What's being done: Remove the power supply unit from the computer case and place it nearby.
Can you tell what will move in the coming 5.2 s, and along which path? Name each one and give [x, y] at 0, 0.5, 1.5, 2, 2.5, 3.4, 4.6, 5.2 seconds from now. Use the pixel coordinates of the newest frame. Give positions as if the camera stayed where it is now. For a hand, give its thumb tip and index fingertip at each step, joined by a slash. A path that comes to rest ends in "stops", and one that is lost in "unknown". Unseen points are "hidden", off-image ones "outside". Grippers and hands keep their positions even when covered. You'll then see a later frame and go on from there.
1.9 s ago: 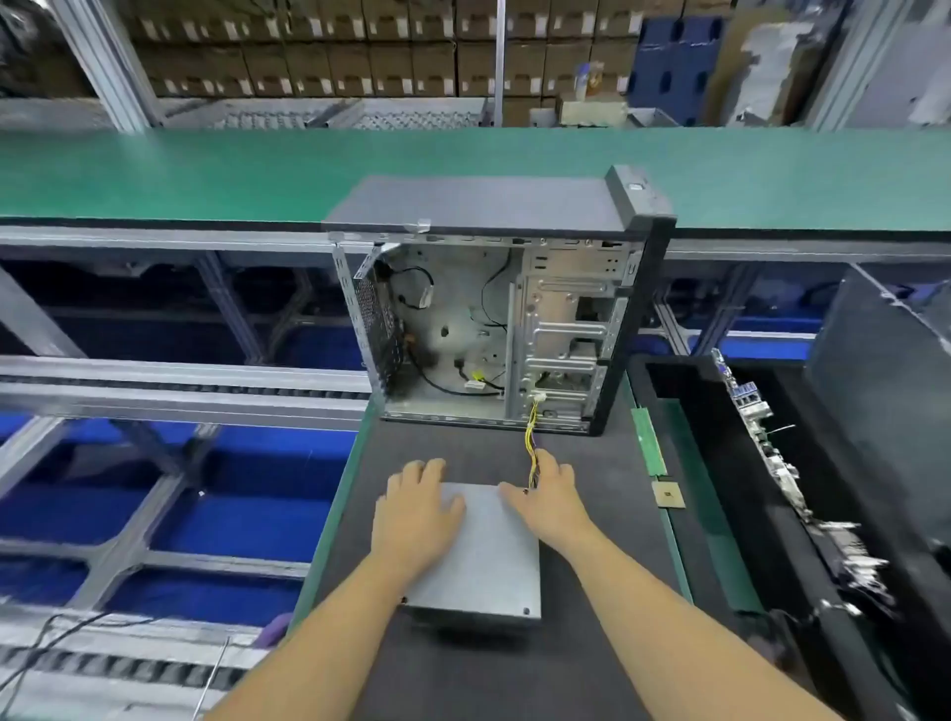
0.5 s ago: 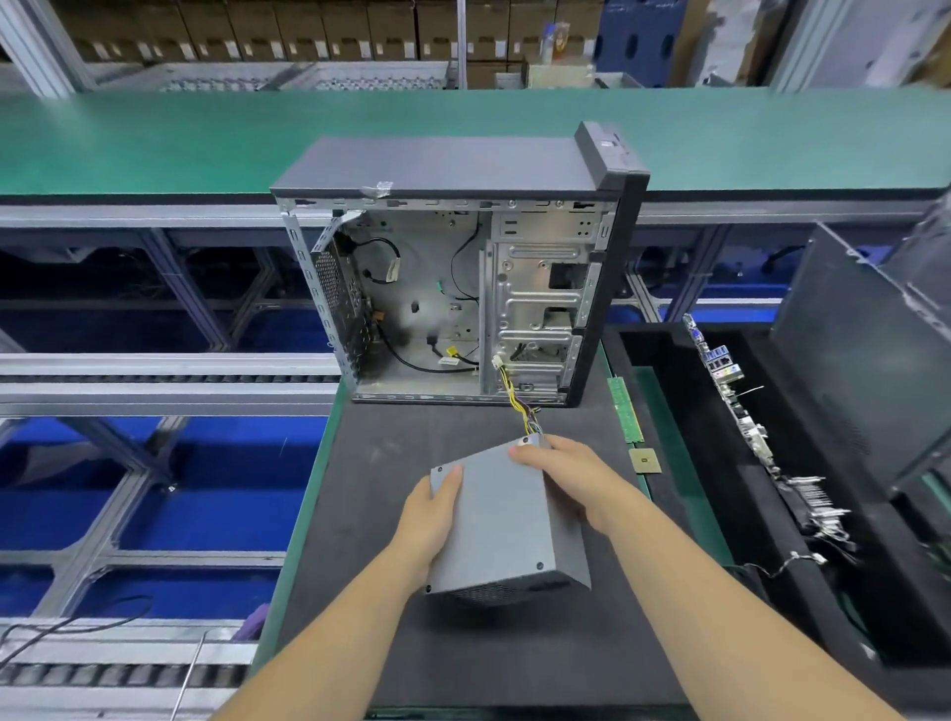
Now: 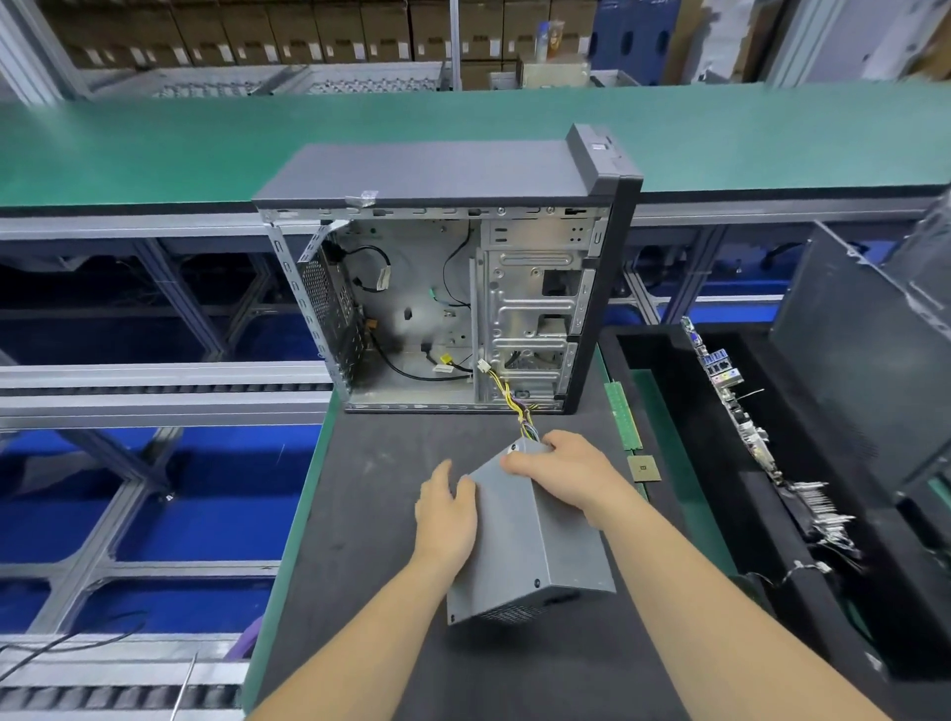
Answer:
grey power supply unit with cables: [523, 535] [491, 523] [454, 528] stops
left hand: [463, 479]/[451, 466] [478, 430]/[484, 431] [458, 427]/[459, 447] [459, 424]/[460, 445] [462, 415]/[453, 447] [464, 416]/[454, 447] [473, 415]/[460, 445] [470, 416]/[459, 439]
right hand: [503, 459]/[531, 459] [513, 407]/[513, 441] [490, 395]/[488, 405] [518, 410]/[516, 406] [527, 435]/[522, 438] [519, 397]/[498, 409] [532, 403]/[539, 406] [512, 465]/[519, 475]

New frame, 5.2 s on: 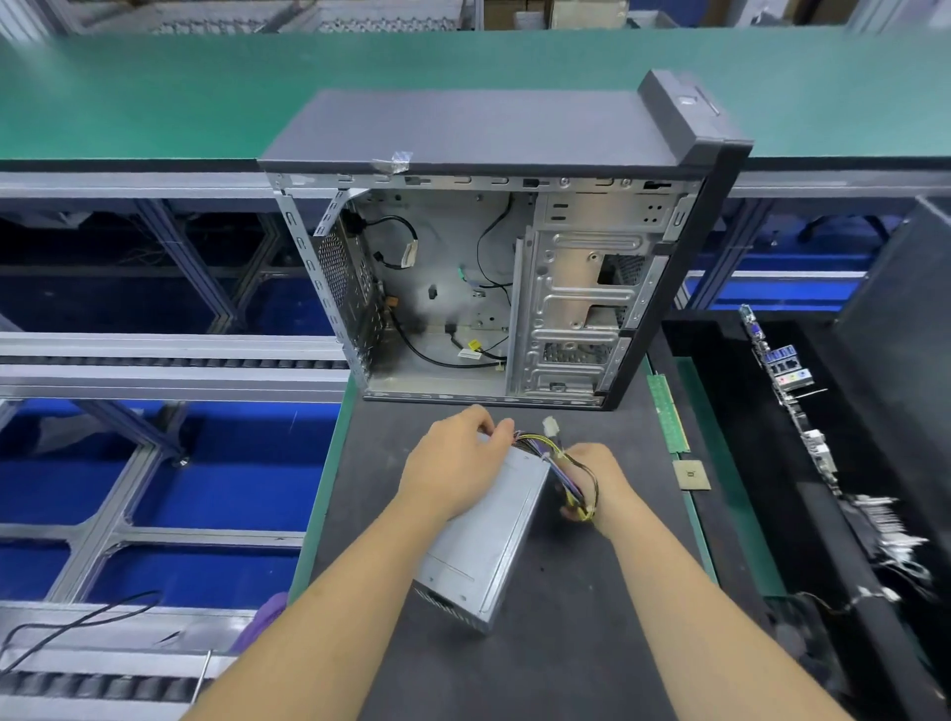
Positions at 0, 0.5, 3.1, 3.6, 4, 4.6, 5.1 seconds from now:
grey power supply unit with cables: [483, 535] [584, 535] [734, 394] [771, 421] [754, 442] stops
green motherboard: [802, 419] [802, 419] [802, 419] [795, 408] [804, 403] [812, 398] [868, 333]
left hand: [508, 420]/[495, 444] [597, 459]/[555, 407] [777, 400]/[792, 411] [790, 411]/[787, 387] [814, 375]/[792, 339] [839, 364]/[855, 312] [911, 338]/outside
right hand: [548, 468]/[556, 480] [596, 446]/[588, 456] [771, 411]/[779, 373] [812, 441]/[810, 461] [833, 436]/[846, 458] [864, 458]/[860, 470] [851, 504]/[843, 496]

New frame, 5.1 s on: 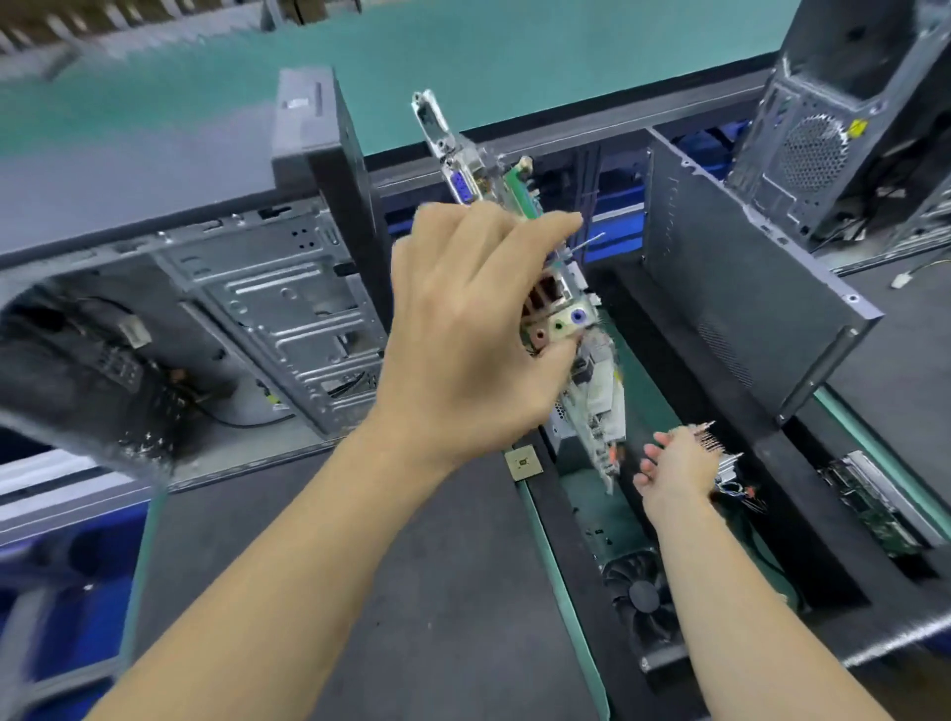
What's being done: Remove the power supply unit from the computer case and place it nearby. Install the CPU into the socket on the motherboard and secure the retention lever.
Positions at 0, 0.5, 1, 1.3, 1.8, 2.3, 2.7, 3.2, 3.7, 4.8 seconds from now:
green motherboard: [557, 305] outside [272, 661] [317, 648] [323, 651] [338, 655] [336, 658] [334, 614] [360, 605] [373, 598]
left hand: [539, 320]/[549, 227] [327, 683]/[292, 590] [252, 646]/[197, 614] [272, 712]/[225, 651] outside outside/[288, 700] outside/[291, 712] outside/[341, 695] [317, 590]/[316, 571] [260, 542]/[245, 524]
right hand: [666, 443]/[655, 439] [614, 485]/[601, 489] [482, 516]/[471, 526] [449, 542]/[443, 553] [468, 537]/[476, 560] [380, 580]/[412, 568] [402, 579]/[420, 564] [365, 533]/[373, 497] [378, 528]/[386, 489] [404, 485]/[447, 459]

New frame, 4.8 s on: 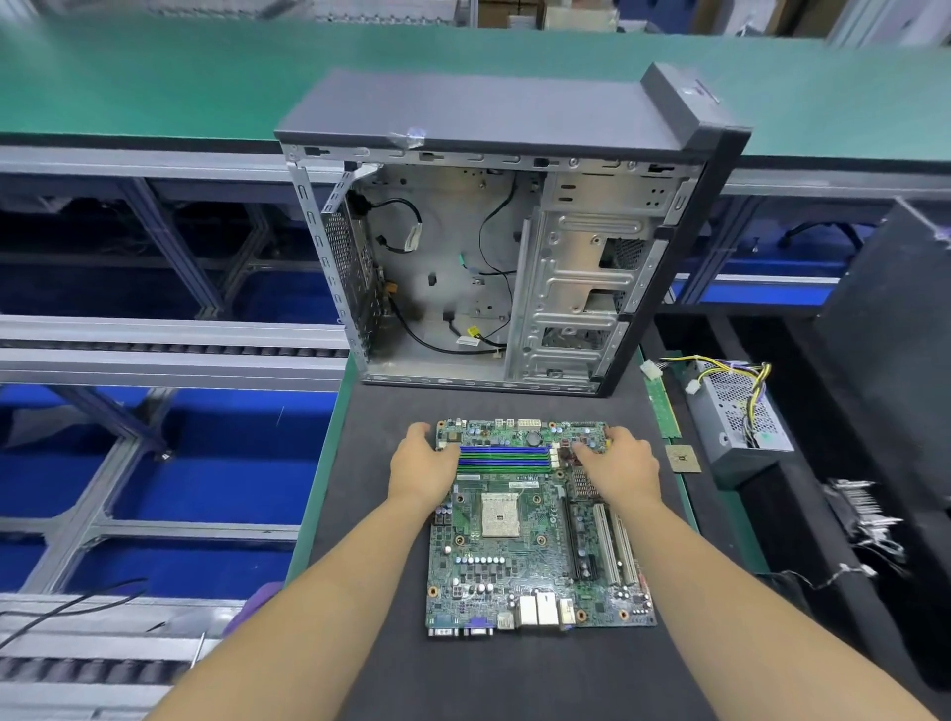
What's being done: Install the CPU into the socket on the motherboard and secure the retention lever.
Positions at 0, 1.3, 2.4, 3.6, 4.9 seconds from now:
square CPU chip: [682, 458] hidden [507, 448] [498, 491] [499, 505]
left hand: [451, 445]/[430, 428] [418, 507]/[409, 481] [488, 438]/[509, 430] [478, 451]/[518, 468] [416, 509]/[406, 482]
right hand: [577, 442]/[610, 434] [692, 472]/[682, 452] [509, 476]/[504, 430] [515, 511]/[481, 463] [493, 518]/[495, 485]

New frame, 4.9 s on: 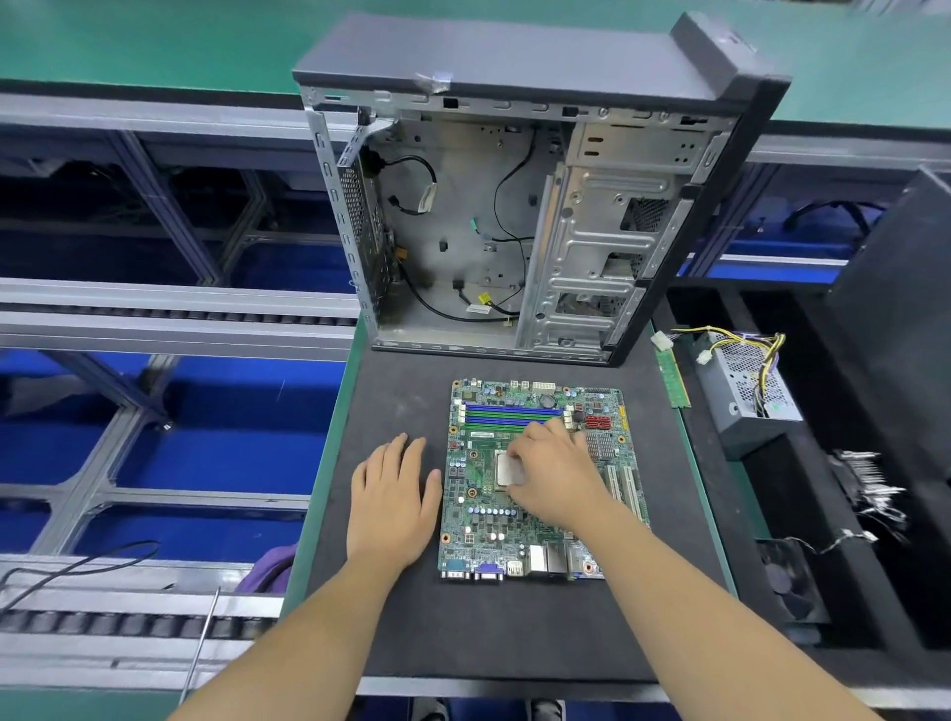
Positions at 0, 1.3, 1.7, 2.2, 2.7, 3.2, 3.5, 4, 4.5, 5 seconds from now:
left hand: [429, 471]/[418, 446] [516, 477]/[516, 447] [522, 488]/[512, 451] [525, 485]/[515, 450] [520, 485]/[511, 451] [522, 486]/[513, 451] [524, 488]/[515, 453] [523, 482]/[514, 473] stops
right hand: [505, 482]/[507, 450] [535, 446]/[532, 442] [535, 437]/[531, 443] [537, 439]/[531, 446] [536, 439]/[531, 446] [536, 442]/[532, 447] [536, 441]/[532, 447] [534, 444]/[531, 448] [534, 470]/[529, 476] [530, 498]/[526, 498]

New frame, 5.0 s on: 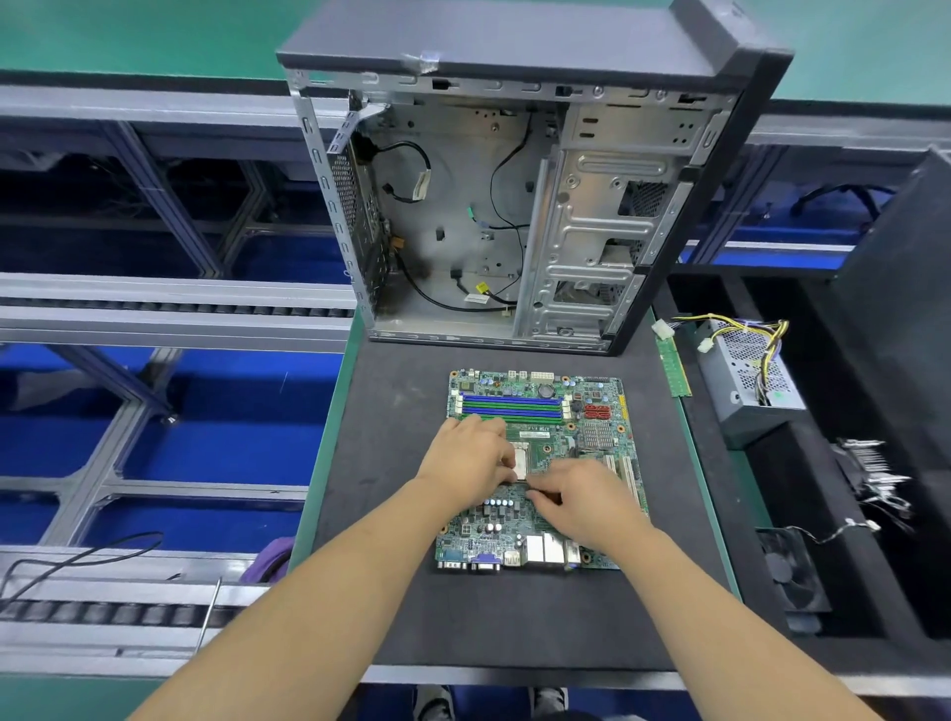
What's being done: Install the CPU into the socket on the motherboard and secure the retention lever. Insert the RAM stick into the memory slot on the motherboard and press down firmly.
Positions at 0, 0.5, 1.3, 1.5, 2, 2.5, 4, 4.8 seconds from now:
green RAM stick: [673, 366] [673, 366] [673, 366] [673, 366] [677, 357] [674, 352] [512, 386] [509, 389]
left hand: [520, 470]/[514, 462] [520, 469]/[514, 461] [521, 456]/[511, 454] [494, 431]/[486, 394] [488, 453]/[478, 408] [484, 438]/[474, 397] [470, 384]/[474, 384] [466, 381]/[473, 384]
right hand: [528, 488]/[524, 488] [534, 490]/[535, 497] [551, 452]/[552, 462] [597, 441]/[612, 416] [682, 383]/[690, 390] [679, 390]/[681, 398] [547, 386]/[540, 385] [548, 388]/[541, 392]

